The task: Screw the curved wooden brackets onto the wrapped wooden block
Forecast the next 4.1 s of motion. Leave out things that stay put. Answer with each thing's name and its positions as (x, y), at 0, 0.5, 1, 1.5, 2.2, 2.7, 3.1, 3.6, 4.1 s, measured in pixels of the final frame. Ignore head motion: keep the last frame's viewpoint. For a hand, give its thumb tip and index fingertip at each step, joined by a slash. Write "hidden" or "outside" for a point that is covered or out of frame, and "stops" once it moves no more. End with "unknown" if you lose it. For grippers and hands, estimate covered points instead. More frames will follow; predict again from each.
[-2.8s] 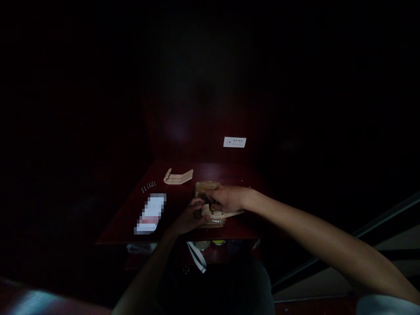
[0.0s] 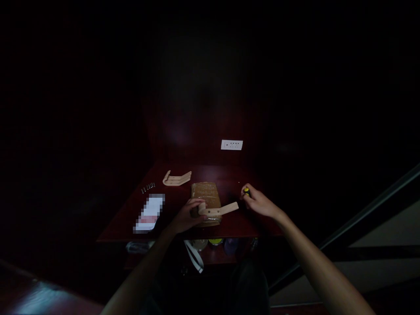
yellow and black screwdriver: (245, 192) (241, 204) (252, 188) (214, 190) (212, 196) (208, 201) stops
right hand: (242, 195)/(242, 195) (233, 203)/(232, 206) (243, 184)/(243, 189) (211, 188)/(212, 191) (209, 197)/(209, 196) (209, 205)/(206, 202) stops

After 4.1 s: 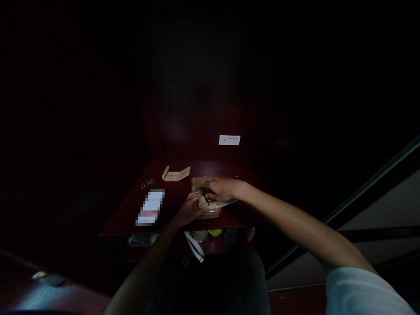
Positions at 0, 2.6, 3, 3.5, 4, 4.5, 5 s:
yellow and black screwdriver: (209, 194) (242, 199) (242, 199) (242, 199) (243, 199) (245, 198) (246, 198)
small dark screw: (142, 186) hidden hidden (203, 175) (216, 201) stops
right hand: (208, 197)/(208, 193) (243, 200)/(240, 197) (243, 200)/(239, 197) (244, 200)/(240, 197) (244, 201)/(241, 198) (241, 201)/(241, 203) (241, 201)/(242, 203)

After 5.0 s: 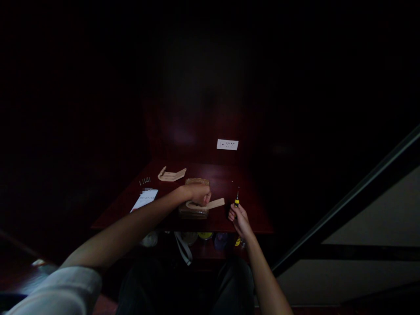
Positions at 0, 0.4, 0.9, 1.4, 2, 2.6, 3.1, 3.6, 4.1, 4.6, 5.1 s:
yellow and black screwdriver: (237, 202) (237, 203) (237, 202) (238, 202) (234, 192) (207, 197) (209, 202) (209, 203) stops
left hand: (202, 203)/(205, 205) (203, 203)/(205, 205) (203, 205)/(206, 205) (202, 206)/(205, 206) (197, 213)/(201, 196) (200, 211)/(201, 197) (201, 210)/(201, 202) stops
right hand: (231, 205)/(233, 208) (231, 205)/(233, 208) (231, 205)/(233, 208) (232, 205)/(234, 208) (229, 194)/(229, 198) (205, 204)/(207, 204) (210, 206)/(209, 208) stops

